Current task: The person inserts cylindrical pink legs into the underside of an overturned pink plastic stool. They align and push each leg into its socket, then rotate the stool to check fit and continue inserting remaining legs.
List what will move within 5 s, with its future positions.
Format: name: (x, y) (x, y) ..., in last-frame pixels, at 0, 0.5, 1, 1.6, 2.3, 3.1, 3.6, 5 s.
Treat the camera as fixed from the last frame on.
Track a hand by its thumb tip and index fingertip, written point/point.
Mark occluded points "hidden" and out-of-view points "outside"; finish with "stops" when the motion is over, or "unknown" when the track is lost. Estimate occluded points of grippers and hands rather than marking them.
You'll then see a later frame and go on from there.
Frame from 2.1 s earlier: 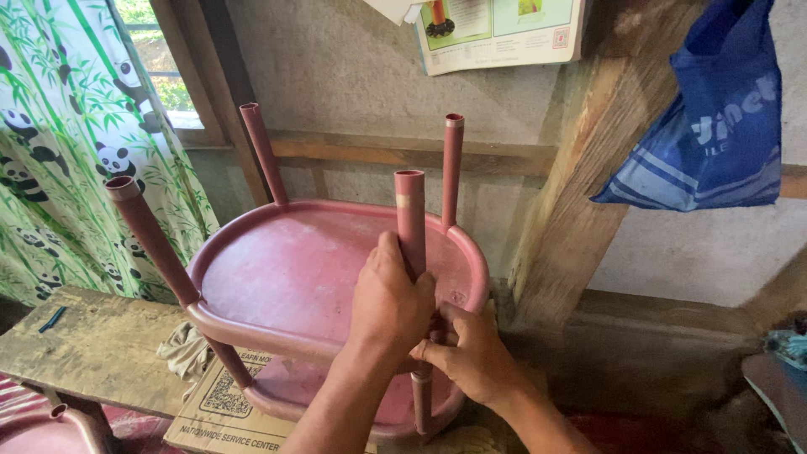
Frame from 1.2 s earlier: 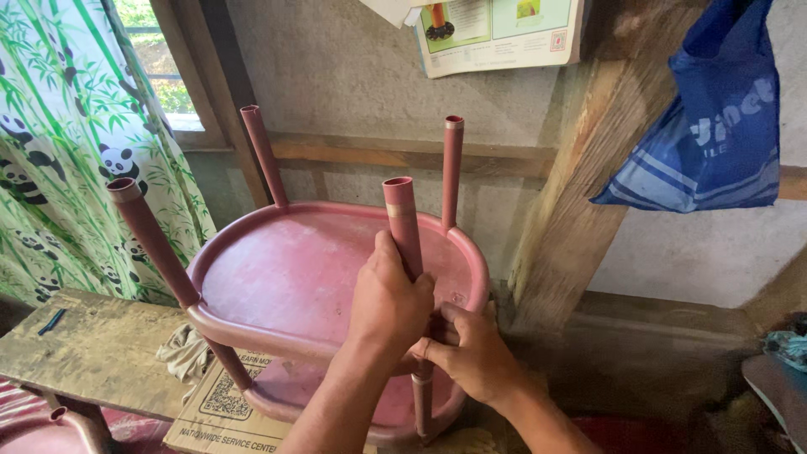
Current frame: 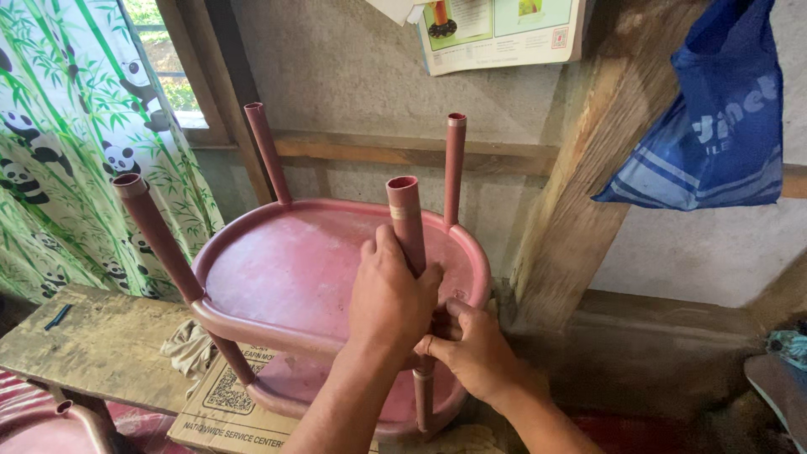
left hand: (429, 266)/(396, 244) (434, 265)/(400, 243) (431, 265)/(404, 244) (432, 262)/(397, 238) (429, 263)/(401, 238) (429, 267)/(397, 249) (426, 265)/(392, 252) (431, 257)/(411, 233)

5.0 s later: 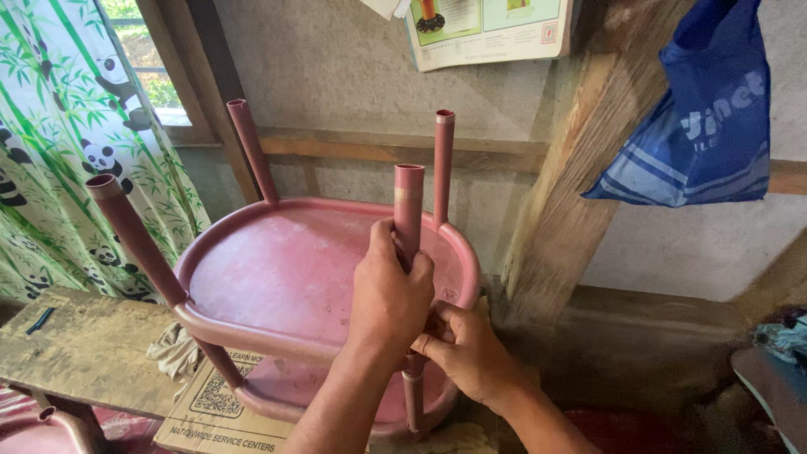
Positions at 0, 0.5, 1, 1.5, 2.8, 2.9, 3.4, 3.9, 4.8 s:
left hand: (419, 255)/(400, 231) (418, 262)/(401, 254) (413, 263)/(395, 250) (413, 267)/(389, 240) (418, 262)/(395, 236) (419, 260)/(387, 234) (426, 249)/(390, 231) (420, 259)/(390, 241) (423, 251)/(399, 245)

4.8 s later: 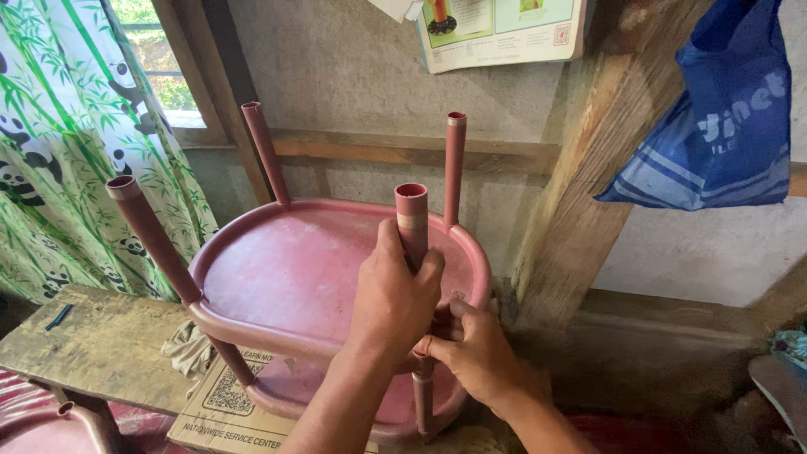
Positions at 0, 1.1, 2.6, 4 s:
left hand: (434, 253)/(410, 247) (435, 253)/(404, 235) (437, 254)/(403, 225) (438, 253)/(415, 245)

